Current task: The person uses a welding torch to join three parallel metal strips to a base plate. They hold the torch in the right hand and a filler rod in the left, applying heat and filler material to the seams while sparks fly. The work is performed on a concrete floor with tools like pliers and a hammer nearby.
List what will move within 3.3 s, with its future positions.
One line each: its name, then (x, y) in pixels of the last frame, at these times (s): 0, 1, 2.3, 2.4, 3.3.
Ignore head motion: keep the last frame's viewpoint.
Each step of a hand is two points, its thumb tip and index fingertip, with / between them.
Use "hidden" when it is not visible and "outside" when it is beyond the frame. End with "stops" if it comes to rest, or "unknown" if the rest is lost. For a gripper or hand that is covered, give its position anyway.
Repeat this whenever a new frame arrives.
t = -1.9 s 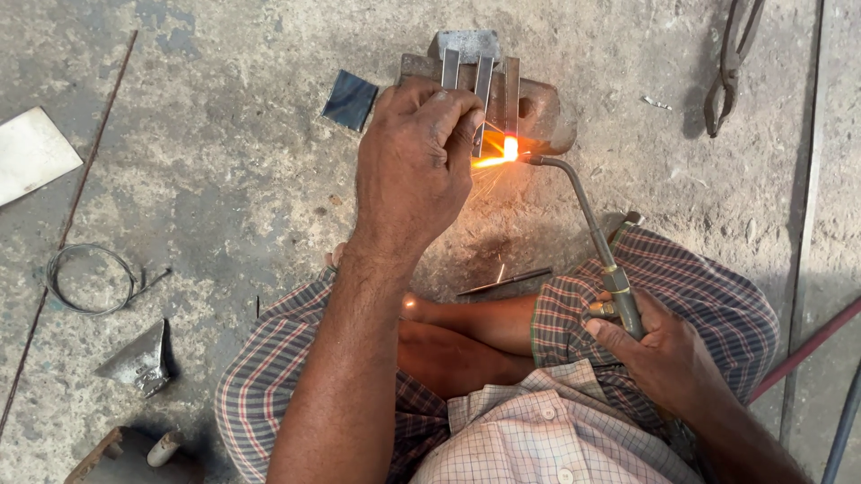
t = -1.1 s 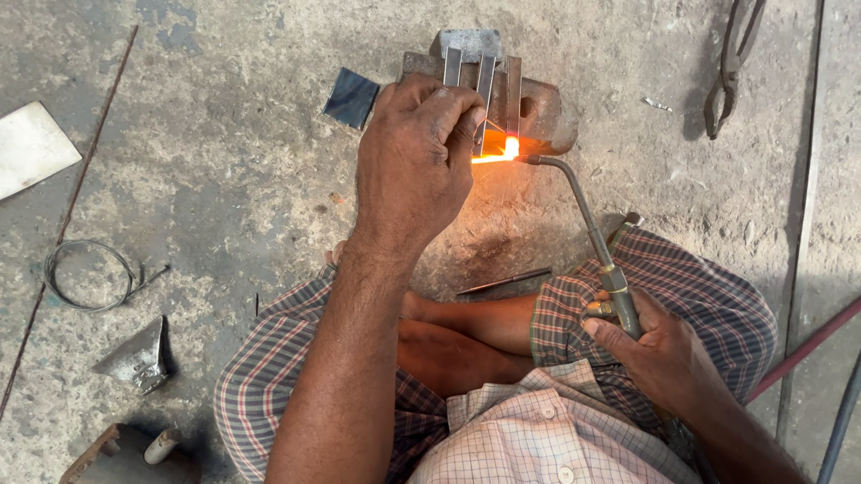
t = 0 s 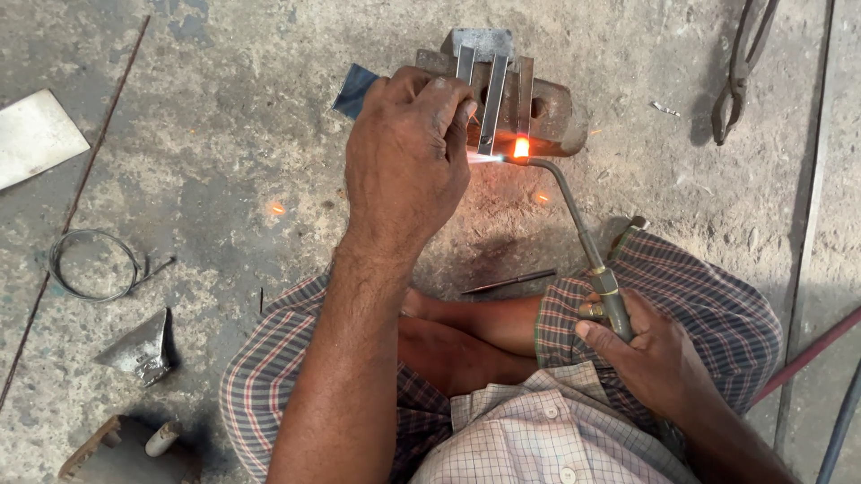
right hand: (578, 324)/(593, 306) (575, 317)/(595, 300) (576, 306)/(595, 296) (577, 306)/(594, 295) (583, 310)/(596, 299)

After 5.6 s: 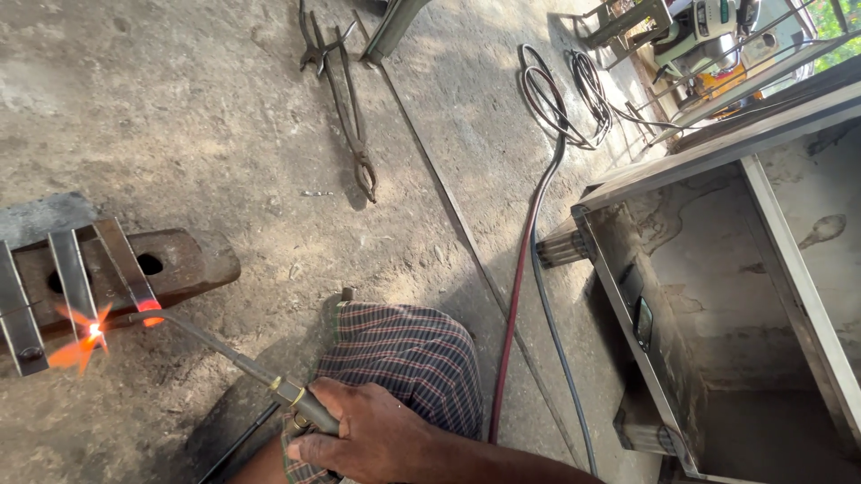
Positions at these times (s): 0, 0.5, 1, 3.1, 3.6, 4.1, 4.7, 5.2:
gas welding torch: (266, 378) (270, 375) (263, 400) (247, 374) (256, 365) (277, 393) (310, 328) (313, 329)
right hand: (295, 450)/(313, 423) (299, 448)/(317, 421) (292, 454)/(306, 413) (279, 449)/(293, 407) (284, 440)/(299, 411) (279, 453)/(287, 407) (327, 402)/(343, 381) (326, 404)/(336, 372)

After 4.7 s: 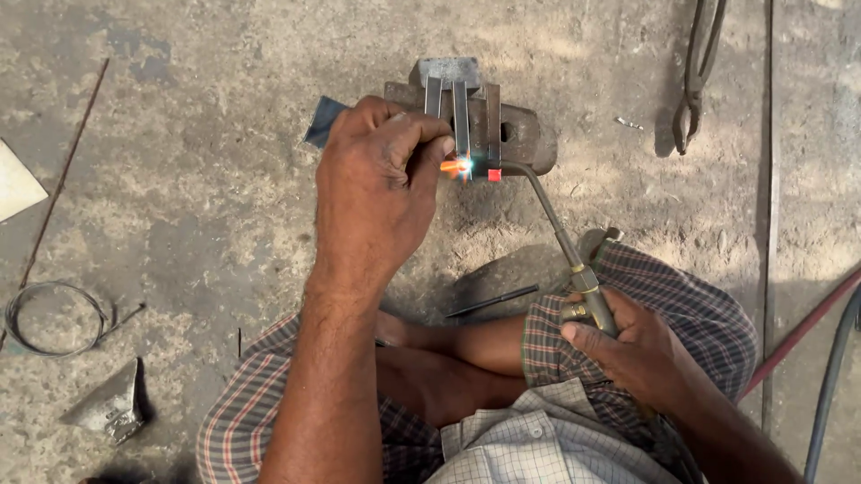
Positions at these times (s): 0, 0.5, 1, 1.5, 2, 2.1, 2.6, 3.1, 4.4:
left hand: (446, 142)/(447, 132) (454, 151)/(452, 140) (458, 151)/(455, 140) (460, 154)/(457, 140) (465, 155)/(460, 141) (465, 155)/(460, 141) (470, 156)/(458, 140) (468, 158)/(462, 140) (465, 164)/(464, 145)

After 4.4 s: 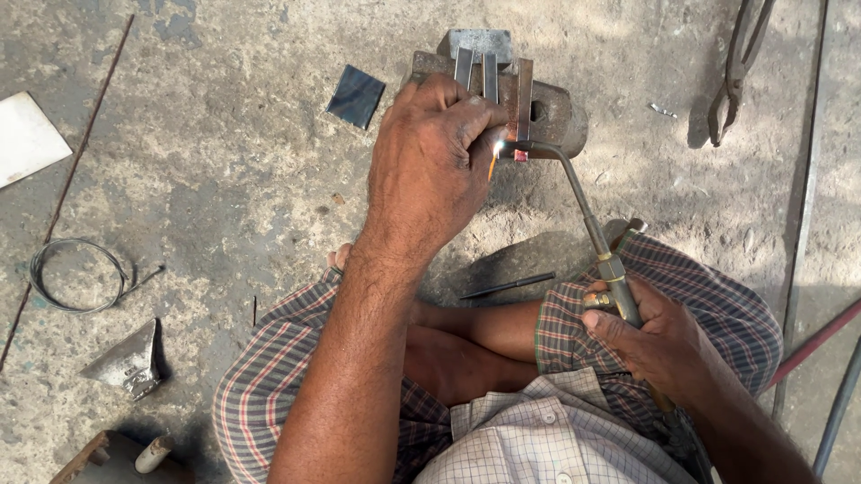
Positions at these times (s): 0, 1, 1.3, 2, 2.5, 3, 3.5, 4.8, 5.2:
gas welding torch: (603, 250) (601, 249) (600, 250) (592, 248) (591, 251) (589, 251) stops
left hand: (501, 138)/(502, 117) (503, 140)/(500, 120) (500, 138)/(503, 118) (448, 193)/(446, 183) stops
right hand: (585, 311)/(591, 301) (583, 310)/(591, 303) (583, 311)/(590, 301) (577, 314)/(579, 303) (576, 318)/(581, 314) (572, 318)/(577, 312) stops

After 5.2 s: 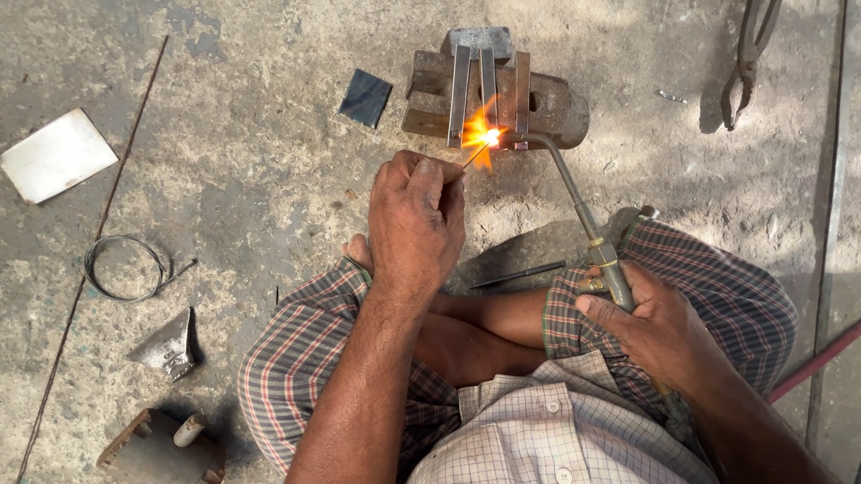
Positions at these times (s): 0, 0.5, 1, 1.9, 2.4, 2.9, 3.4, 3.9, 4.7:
gas welding torch: (595, 237) (594, 237) (593, 238) (593, 239) (593, 239) (591, 239) (589, 239) (590, 239) (589, 214)
left hand: (456, 185)/(453, 175) (457, 184)/(454, 174) (457, 183)/(452, 175) (459, 184)/(456, 176) (459, 186)/(456, 176) (458, 182)/(455, 174) (458, 181)/(455, 173) (456, 179)/(454, 174) (468, 154)/(466, 141)
right hand: (582, 302)/(593, 300) (580, 298)/(593, 293) (580, 299)/(593, 299) (580, 301)/(594, 295) (576, 301)/(592, 295) (576, 300)/(590, 297) (573, 299)/(590, 294) (573, 301)/(588, 295) (573, 272)/(577, 245)

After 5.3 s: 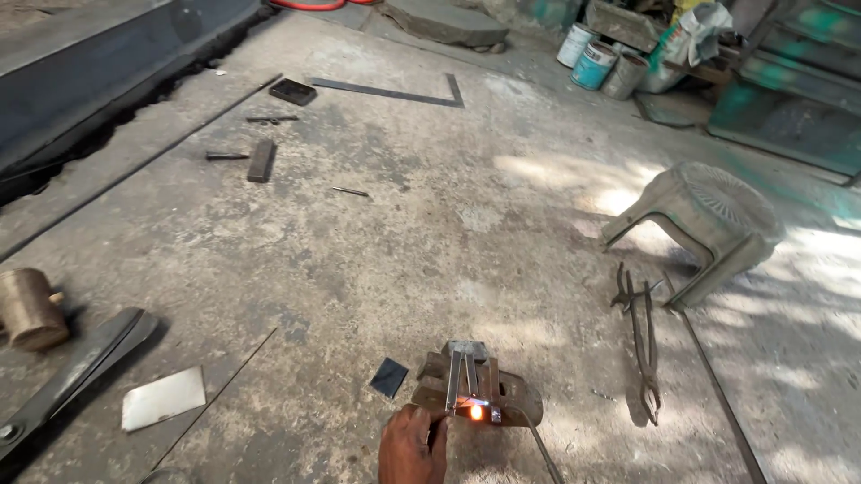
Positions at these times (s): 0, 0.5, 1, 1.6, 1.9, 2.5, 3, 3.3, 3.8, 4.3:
gas welding torch: (550, 464) (636, 387) (555, 358) (576, 388) (584, 399) (587, 407) (578, 428) (583, 440) (583, 446) (589, 450)
thin filler rod: (455, 411) (452, 340) hidden hidden hidden hidden hidden hidden hidden hidden
thin dark filler rod: outside outside outside hidden hidden hidden (412, 272) (422, 283) (426, 292) (427, 293)
left hand: (442, 425)/(439, 413) (439, 375)/(437, 367) outside unknown
right hand: (531, 444)/(538, 432) outside outside unknown

